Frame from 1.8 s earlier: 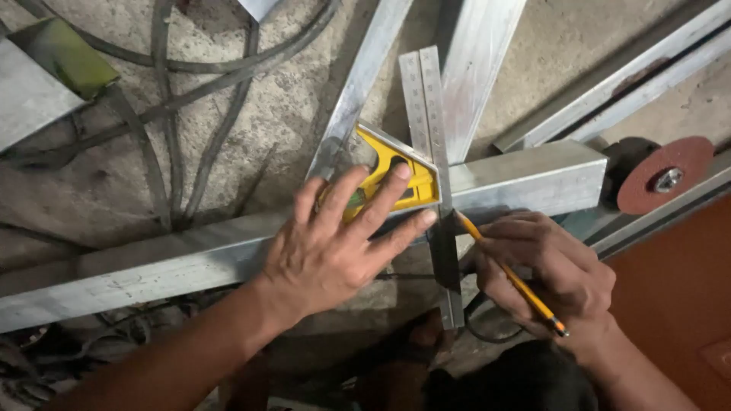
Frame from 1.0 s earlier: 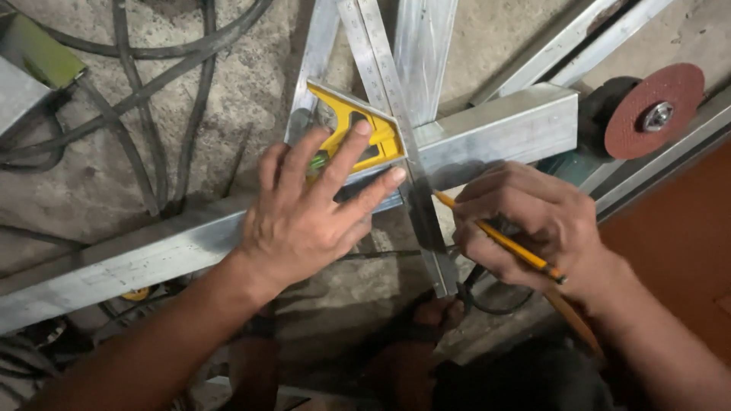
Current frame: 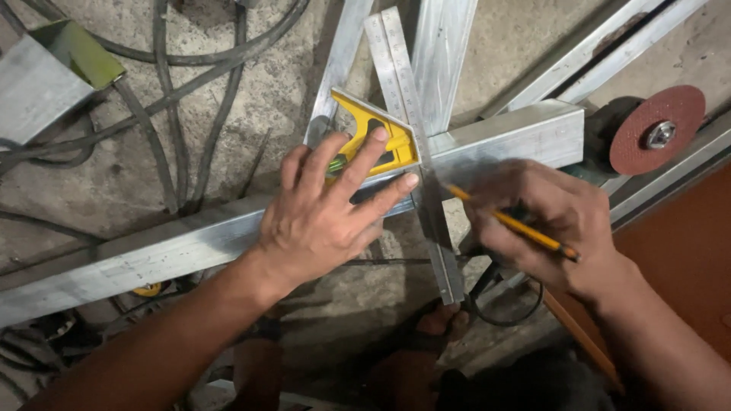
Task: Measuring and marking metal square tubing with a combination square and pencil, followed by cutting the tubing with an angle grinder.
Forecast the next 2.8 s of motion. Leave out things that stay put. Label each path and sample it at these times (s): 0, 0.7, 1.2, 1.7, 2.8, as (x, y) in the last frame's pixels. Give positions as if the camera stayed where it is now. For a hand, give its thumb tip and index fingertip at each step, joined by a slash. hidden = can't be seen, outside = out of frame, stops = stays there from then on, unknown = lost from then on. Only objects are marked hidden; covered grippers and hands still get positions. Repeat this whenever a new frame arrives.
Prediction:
combination square with yellow head and steel ruler: (402, 148) (403, 146) (702, 95) (723, 67) (624, 95)
yellow pencil: (514, 224) (549, 248) outside outside (720, 88)
long galvanized square metal tube: (280, 223) (280, 223) (280, 223) (274, 203) (279, 204)
left hand: (388, 221)/(411, 176) (375, 174)/(405, 165) (337, 225)/(324, 156) (320, 227)/(291, 181) (328, 215)/(307, 150)
right hand: (473, 220)/(479, 217) (502, 240)/(478, 247) (704, 115)/(633, 138) outside/(635, 145) (661, 59)/(655, 54)

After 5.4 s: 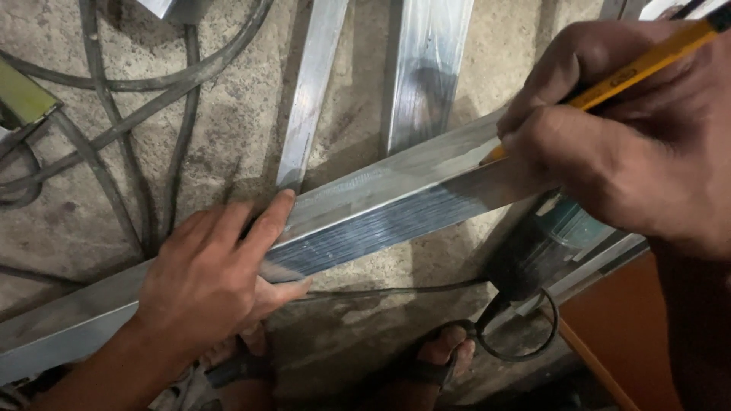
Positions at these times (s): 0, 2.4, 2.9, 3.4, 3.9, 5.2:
combination square with yellow head and steel ruler: hidden (416, 70) (377, 145) (387, 133) (385, 132) (390, 137)
yellow pencil: (611, 85) (595, 209) (518, 249) (519, 212) (510, 210) (502, 209)
long galvanized square metal tube: (297, 240) (243, 245) stops
left hand: (315, 292)/(287, 199) (377, 250)/(320, 172) (335, 181)/(346, 154) (399, 234)/(385, 139) (391, 230)/(384, 142) (390, 233)/(389, 155)
right hand: (520, 119)/(510, 130) (526, 182)/(512, 224) (457, 277)/(450, 277) (472, 267)/(458, 242) (466, 265)/(434, 226) (462, 259)/(428, 229)

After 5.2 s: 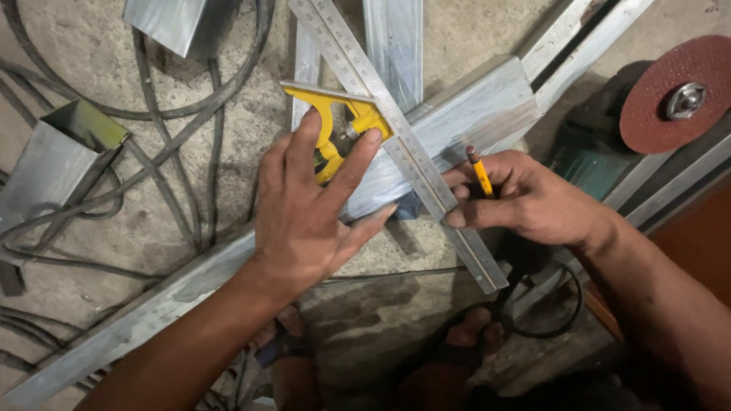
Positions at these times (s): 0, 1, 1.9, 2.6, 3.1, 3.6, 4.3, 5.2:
yellow pencil: (481, 175) (596, 111) (494, 170) (484, 168) (507, 176) (511, 184) (523, 180) (516, 190)
right hand: (449, 224)/(417, 201) (600, 81)/(538, 112) (464, 175)/(446, 150) (459, 177)/(442, 144) (476, 172)/(473, 168) (484, 182)/(468, 175) (488, 185)/(487, 187) (490, 197)/(479, 194)

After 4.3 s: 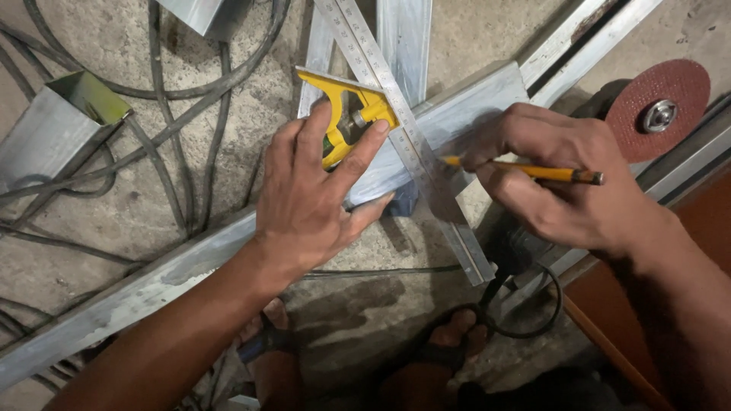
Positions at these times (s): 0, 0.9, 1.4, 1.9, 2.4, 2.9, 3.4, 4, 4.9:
combination square with yellow head and steel ruler: (383, 114) (383, 115) (386, 114) (370, 103) (231, 28) (398, 55) (626, 32) (555, 43) (343, 194)
yellow pencil: (523, 170) (516, 180) (494, 154) (655, 139) (629, 98) outside outside (668, 93) (475, 191)
long galvanized square metal tube: (270, 226) (270, 226) (270, 226) (270, 226) (270, 226) (270, 226) (270, 226) (248, 224) (229, 227)
left hand: (388, 201)/(380, 127) (389, 199)/(382, 127) (389, 200)/(383, 127) (350, 145)/(363, 115) (270, 54)/(291, 16) (408, 130)/(368, 93) (350, 166)/(335, 84) (316, 225)/(280, 183) (264, 219)/(250, 142)
right hand: (492, 172)/(489, 177) (493, 184)/(480, 184) (464, 159)/(452, 134) (532, 175)/(510, 181) (450, 118)/(422, 72) (341, 2)/(358, 28) (598, 15)/outside (522, 94)/(568, 69) (335, 227)/(371, 194)

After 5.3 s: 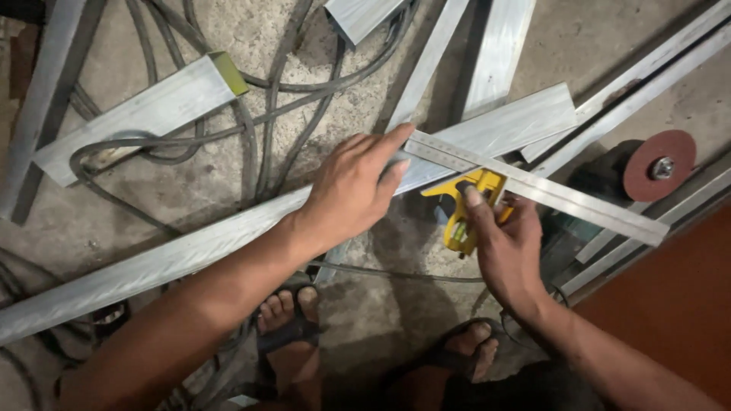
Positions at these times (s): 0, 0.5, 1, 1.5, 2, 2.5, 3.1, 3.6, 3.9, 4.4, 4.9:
combination square with yellow head and steel ruler: (489, 188) (489, 191) (461, 186) (371, 154) (366, 83) (360, 131) (356, 112) stops
yellow pencil: (506, 212) (502, 214) (523, 211) (547, 207) (555, 208) (530, 210) (503, 212) (543, 149) stops
long galvanized square metal tube: (303, 209) (303, 209) (303, 209) (303, 209) (303, 209) (323, 222) (331, 221) (336, 215) stops
left hand: (399, 164)/(411, 129) (408, 148)/(425, 119) (422, 214)/(411, 124) (405, 169)/(364, 136) (410, 182)/(389, 127) (420, 215)/(396, 171) (400, 215)/(429, 175) (402, 225)/(426, 176) stops
right hand: (465, 189)/(475, 200) (464, 195)/(470, 206) (449, 222)/(450, 204) (529, 218)/(529, 200) (516, 201)/(503, 197) (484, 220)/(486, 250) (472, 200)/(469, 227) (500, 165)/(504, 166) (500, 152)/(512, 165) (497, 159)/(506, 167) (505, 164)/(509, 170)

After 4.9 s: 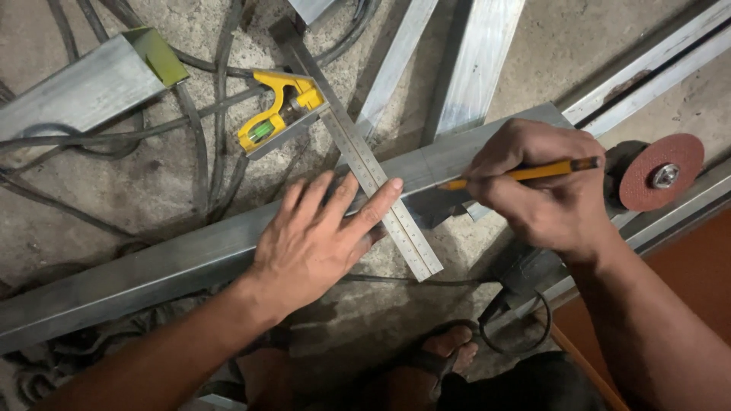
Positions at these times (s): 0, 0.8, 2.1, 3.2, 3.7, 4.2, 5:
combination square with yellow head and steel ruler: (318, 108) (318, 107) (325, 108) (314, 142) (338, 216) (477, 248) (474, 236)
yellow pencil: (523, 174) (583, 183) (593, 176) (462, 284) (499, 233) (583, 277) (546, 226)
long galvanized square metal tube: (290, 228) (296, 215) (295, 213) (277, 237) stops
left hand: (369, 237)/(394, 186) (364, 235)/(380, 160) (370, 226)/(387, 157) (371, 264)/(371, 224) (31, 219)/(108, 234) (404, 247)/(392, 243) (422, 228)/(461, 209)
right hand: (478, 185)/(484, 190) (528, 194)/(530, 195) (520, 184)/(537, 195) (421, 279)/(408, 269) (439, 273)/(454, 161) (541, 290)/(543, 316) (511, 243)/(510, 265)

